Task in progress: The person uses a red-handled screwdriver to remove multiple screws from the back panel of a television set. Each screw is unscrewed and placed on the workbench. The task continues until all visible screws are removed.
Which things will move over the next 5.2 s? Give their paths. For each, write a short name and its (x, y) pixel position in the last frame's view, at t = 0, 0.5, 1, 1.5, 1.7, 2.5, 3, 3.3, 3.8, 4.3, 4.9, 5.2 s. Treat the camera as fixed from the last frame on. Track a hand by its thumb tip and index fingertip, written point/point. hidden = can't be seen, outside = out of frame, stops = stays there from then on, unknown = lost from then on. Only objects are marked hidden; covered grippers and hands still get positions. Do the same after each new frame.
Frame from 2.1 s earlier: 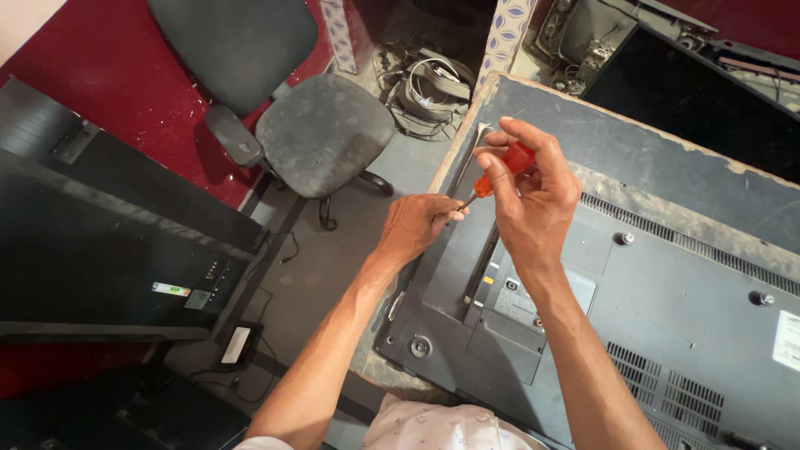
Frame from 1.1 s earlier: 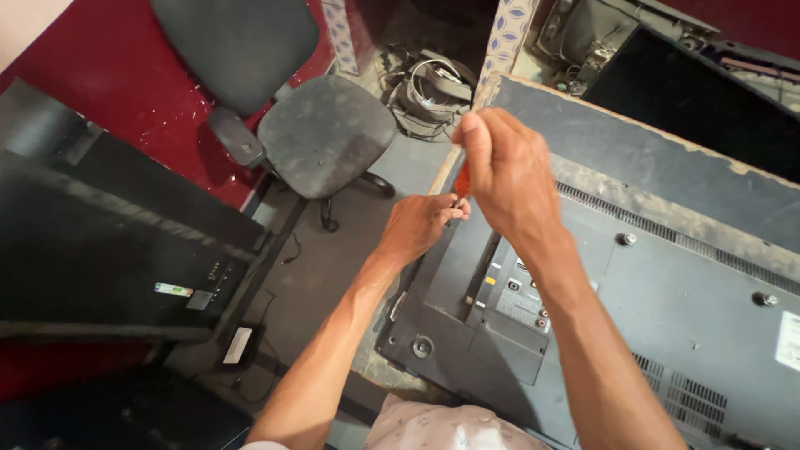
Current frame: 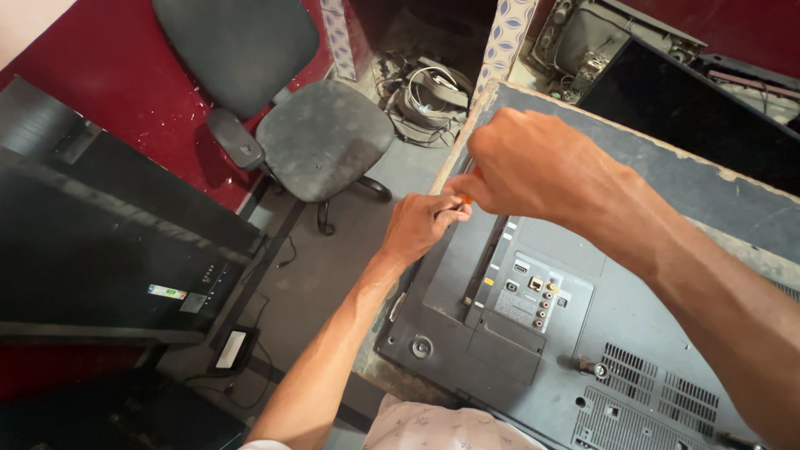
red-handled screwdriver: (466, 196) (468, 196) (472, 188) (479, 172) (476, 174) (584, 90) (555, 88) (552, 89) (545, 89) stops
left hand: (465, 211)/(467, 206) (472, 219)/(460, 210) (472, 210)/(482, 195) (470, 214)/(463, 199) (461, 220)/(457, 198) (455, 197)/(451, 199) (491, 138)/(494, 135) (501, 157)/(505, 126) stops
right hand: (483, 187)/(518, 181) (481, 180)/(483, 175) (485, 175)/(480, 174) (483, 184)/(477, 155) (496, 170)/(471, 169) (622, 81)/(606, 68) (571, 77)/(569, 74) (573, 79)/(563, 75) (555, 83)/(561, 76) (550, 81)/(556, 72) (549, 77)/(564, 76) (539, 70)/(560, 78)

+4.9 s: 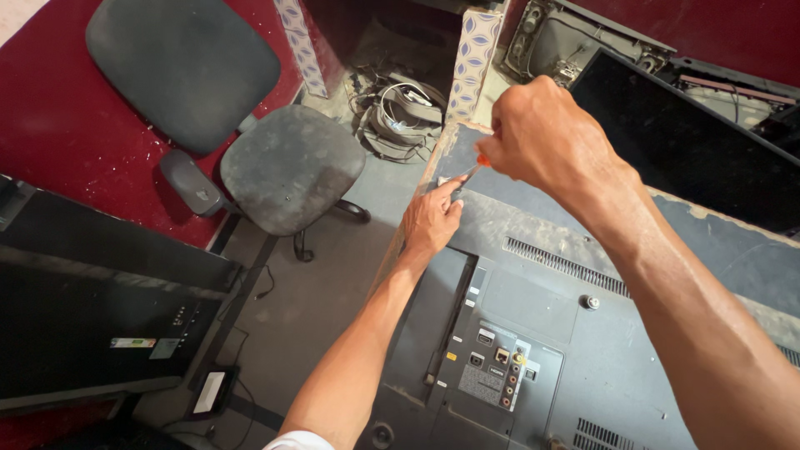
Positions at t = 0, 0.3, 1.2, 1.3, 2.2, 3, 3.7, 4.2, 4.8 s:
red-handled screwdriver: (484, 159) (485, 152) (487, 160) (486, 159) (483, 157) (468, 157) (476, 157) (475, 127) (482, 131)
left hand: (461, 205)/(462, 175) (458, 204)/(461, 175) (459, 204)/(460, 179) (458, 205)/(460, 177) (456, 202)/(459, 171) (454, 202)/(453, 172) (456, 176)/(465, 164) (475, 169)/(468, 167) (475, 172)/(471, 166)
right hand: (493, 143)/(509, 140) (482, 135)/(505, 142) (508, 158)/(491, 146) (510, 156)/(492, 145) (505, 151)/(485, 140) (482, 146)/(467, 145) (485, 148)/(508, 137) (475, 129)/(474, 65) (464, 153)/(470, 138)

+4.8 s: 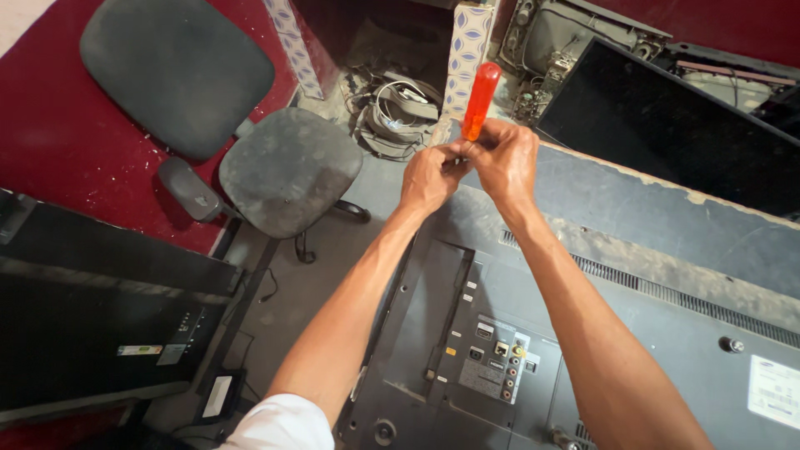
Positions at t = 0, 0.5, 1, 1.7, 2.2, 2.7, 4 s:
red-handled screwdriver: (474, 121) (474, 115) (481, 120) (503, 128) (710, 215) (707, 211) (667, 210)
left hand: (470, 163)/(466, 158) (459, 171)/(458, 159) (447, 184)/(449, 177) (446, 192)/(447, 185) (438, 165)/(448, 166) (548, 225)/(549, 214) (548, 223)/(549, 208)
right hand: (457, 145)/(462, 130) (457, 141)/(454, 130) (461, 147)/(465, 130) (477, 154)/(475, 130) (643, 230)/(684, 191) (676, 208)/(702, 196) (639, 211)/(658, 200)

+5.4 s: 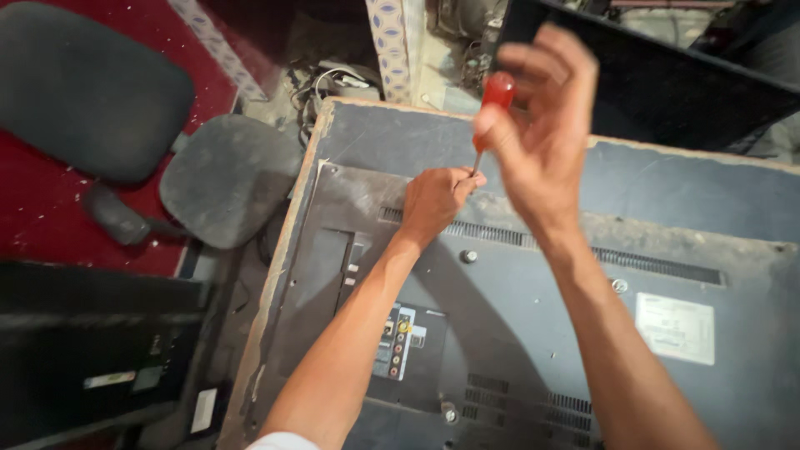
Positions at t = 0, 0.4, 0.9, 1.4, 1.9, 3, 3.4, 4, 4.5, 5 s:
red-handled screwdriver: (486, 129) (486, 137) (485, 147) (487, 132) (484, 139) (505, 131) (503, 127) (508, 125) (535, 129) (781, 187)
left hand: (479, 177)/(477, 178) (484, 183)/(476, 183) (487, 177)/(477, 175) (482, 174)/(475, 174) (480, 167)/(486, 166) (487, 172)/(475, 165) (489, 176)/(476, 172) (475, 194)/(470, 182) (476, 191)/(470, 182) (462, 157)/(468, 163)
right hand: (479, 121)/(528, 60) (486, 14)/(467, 104) (486, 143)/(500, 119) (486, 125)/(500, 117) (497, 128)/(476, 125) (478, 155)/(483, 145) (482, 150)/(481, 131) (483, 148)/(489, 131) (504, 148)/(527, 97) outside/(793, 144)

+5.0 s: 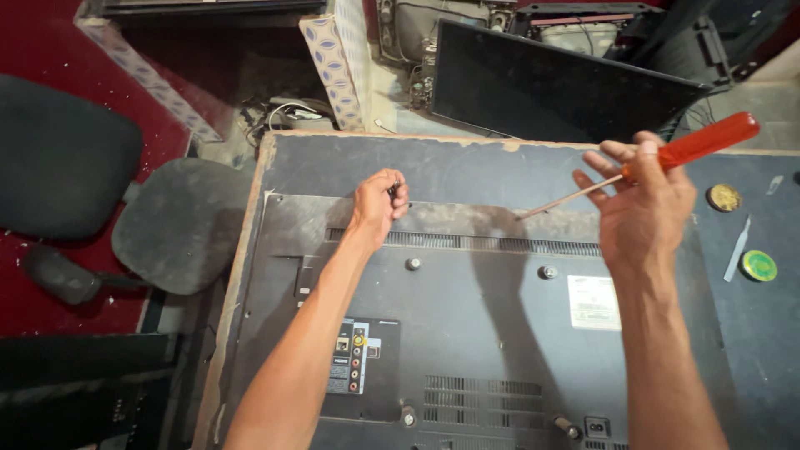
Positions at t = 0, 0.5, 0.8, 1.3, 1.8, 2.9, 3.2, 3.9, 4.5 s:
red-handled screwdriver: (638, 169) (616, 159) (606, 158) (606, 160) (598, 167) (580, 159) (588, 168) (572, 166) (572, 158)
left hand: (394, 173)/(401, 178) (522, 221)/(530, 204) (525, 221)/(544, 195) (525, 221)/(544, 198) (525, 221)/(543, 198) (541, 203)/(545, 194) (557, 197)/(558, 189) (559, 197)/(552, 190) (558, 190)/(557, 185)
right hand: (644, 146)/(641, 133) (590, 155)/(672, 104) (578, 160)/(657, 106) (575, 159)/(655, 108) (565, 163)/(657, 119) (592, 108)/(596, 121) (601, 159)/(589, 160) (589, 153)/(596, 146) (609, 143)/(574, 137)

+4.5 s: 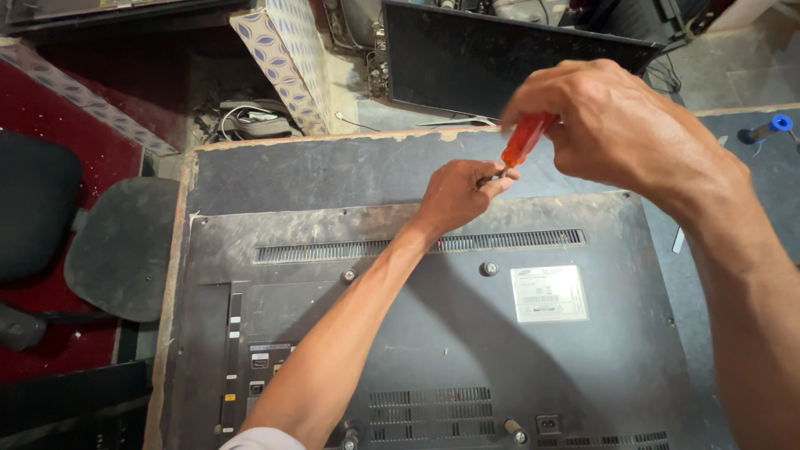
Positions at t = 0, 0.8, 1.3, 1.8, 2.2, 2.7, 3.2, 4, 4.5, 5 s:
red-handled screwdriver: (516, 149) (540, 152) (533, 145) (537, 150) (658, 186) (557, 348) outside outside (200, 431) (226, 378)
small black screws: hidden hidden hidden hidden hidden (289, 291) (238, 353) outside hidden hidden
left hand: (514, 180)/(514, 174) (517, 194)/(509, 181) (489, 212)/(492, 200) (491, 209)/(491, 199) (485, 191)/(485, 191) (282, 265)/(303, 255) (148, 414)/(175, 384) (130, 419)/(166, 383) (283, 340)/(288, 323) (301, 342)/(311, 323)
right hand: (555, 129)/(516, 125) (516, 165)/(520, 152) (515, 166)/(515, 149) (514, 170)/(521, 143) (593, 208)/(656, 164) (582, 345)/(544, 318) outside/(453, 443) outside (204, 400)/(156, 389) (227, 362)/(188, 331)

